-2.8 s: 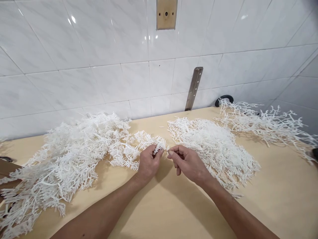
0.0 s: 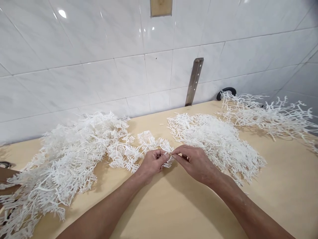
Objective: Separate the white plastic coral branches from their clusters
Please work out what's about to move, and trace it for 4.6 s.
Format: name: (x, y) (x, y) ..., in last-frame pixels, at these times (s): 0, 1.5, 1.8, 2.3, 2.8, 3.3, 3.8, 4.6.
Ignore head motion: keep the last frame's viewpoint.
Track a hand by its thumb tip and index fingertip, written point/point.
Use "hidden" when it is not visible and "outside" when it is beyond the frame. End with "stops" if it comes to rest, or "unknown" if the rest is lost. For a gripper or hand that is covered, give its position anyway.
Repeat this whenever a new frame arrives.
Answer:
left hand: (175, 154)/(169, 159) (173, 152)/(166, 161) (170, 150)/(165, 159) (169, 149)/(164, 159) (169, 149)/(165, 159) (170, 154)/(166, 163) (168, 150)/(162, 160) (165, 146)/(163, 158)
right hand: (175, 154)/(172, 157) (174, 154)/(172, 158) (186, 142)/(184, 144) (179, 147)/(175, 147) (171, 155)/(168, 156) (174, 158)/(172, 162) (191, 141)/(193, 145) (170, 154)/(165, 153)

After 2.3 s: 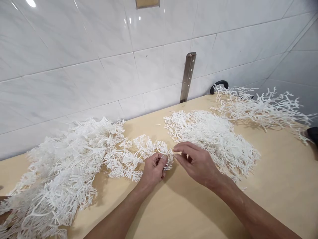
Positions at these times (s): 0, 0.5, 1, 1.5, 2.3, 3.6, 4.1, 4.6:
small white plastic coral cluster: (167, 158) (165, 161) (168, 165) (166, 161) (164, 160) (162, 156) stops
left hand: (169, 155)/(165, 164) (169, 155)/(166, 164) (170, 160)/(167, 169) (168, 156)/(163, 166) (165, 152)/(163, 164) stops
right hand: (179, 152)/(175, 151) (172, 159)/(169, 161) (175, 162)/(173, 166) (190, 144)/(192, 147) (170, 160)/(166, 159) (182, 150)/(183, 154) (178, 152)/(175, 150) (167, 160)/(166, 165)

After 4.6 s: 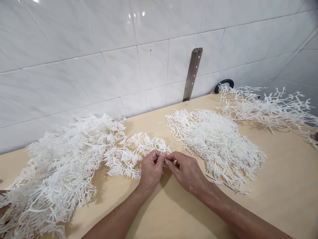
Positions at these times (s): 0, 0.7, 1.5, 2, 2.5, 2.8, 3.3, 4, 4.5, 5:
small white plastic coral cluster: (164, 155) (165, 150) (162, 152) (163, 150) (161, 149) (159, 148) (160, 150) (162, 151) (162, 152) (158, 147)
left hand: (166, 152)/(165, 162) (165, 156)/(162, 165) (162, 151)/(161, 159) (165, 153)/(164, 162) (164, 152)/(161, 161) (159, 149)/(159, 158) (161, 149)/(160, 157) (163, 150)/(162, 159) (161, 151)/(161, 160) (159, 148)/(157, 156)
right hand: (169, 159)/(168, 165) (168, 163)/(170, 168) (187, 149)/(185, 145) (167, 162)/(166, 165) (167, 163)/(167, 169) (165, 168)/(164, 175) (167, 162)/(166, 164) (164, 164)/(164, 169) (163, 164)/(166, 172) (171, 165)/(172, 171)

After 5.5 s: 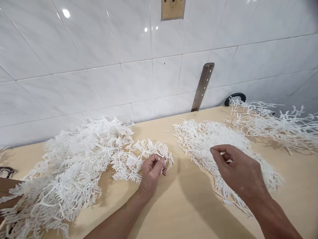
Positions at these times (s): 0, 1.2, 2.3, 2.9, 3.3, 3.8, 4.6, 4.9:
small white plastic coral cluster: (165, 159) (172, 164) (163, 173) (166, 173) (169, 175) (171, 177) (176, 182) (175, 179)
left hand: (164, 159)/(164, 166) (172, 165)/(177, 164) (174, 164)/(168, 172) (176, 166)/(175, 168) (178, 169)/(175, 176) (179, 175)/(182, 170) (187, 179)/(184, 182) (183, 172)/(178, 179)
right hand: (211, 153)/(211, 153) (177, 171)/(171, 172) (170, 196)/(159, 200) (190, 167)/(184, 162) (182, 169)/(177, 166) (185, 161)/(185, 166) (182, 163)/(182, 163) (185, 161)/(182, 167)

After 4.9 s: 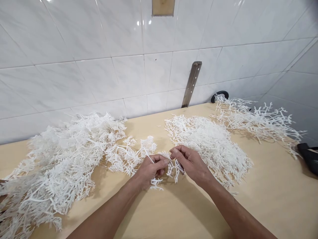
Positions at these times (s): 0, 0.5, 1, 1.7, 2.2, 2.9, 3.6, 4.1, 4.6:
small white plastic coral cluster: (165, 167) (161, 166) (162, 166) (162, 168) (162, 166) stops
left hand: (171, 160)/(167, 167) (167, 157)/(162, 164) (165, 158)/(163, 159) (174, 163)/(171, 167) (172, 161)/(168, 164) (175, 160)/(170, 165) (172, 157)/(167, 163) (170, 154)/(166, 161) (173, 159)/(170, 163)
right hand: (174, 151)/(171, 156) (173, 155)/(171, 157) (173, 155)/(177, 161) (173, 157)/(175, 163) (174, 158)/(173, 161) (174, 158)/(171, 162) (188, 147)/(185, 147) (171, 157)/(169, 161) (171, 158)/(169, 161)

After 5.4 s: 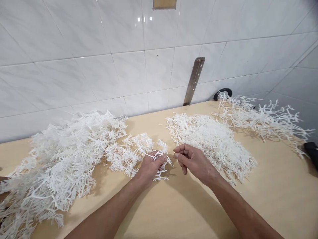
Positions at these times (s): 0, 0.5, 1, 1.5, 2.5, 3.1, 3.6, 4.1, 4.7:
left hand: (170, 154)/(165, 161) (170, 155)/(166, 161) (168, 155)/(165, 162) (167, 151)/(161, 160) (169, 153)/(163, 161) (170, 155)/(164, 161) (168, 152)/(163, 159) (165, 150)/(159, 158) (170, 155)/(163, 161)
right hand: (174, 154)/(174, 154) (170, 159)/(169, 163) (174, 162)/(173, 165) (196, 145)/(193, 144) (169, 159)/(170, 164) (171, 158)/(171, 165) (171, 165)/(171, 173) (185, 150)/(185, 151) (170, 157)/(169, 161)

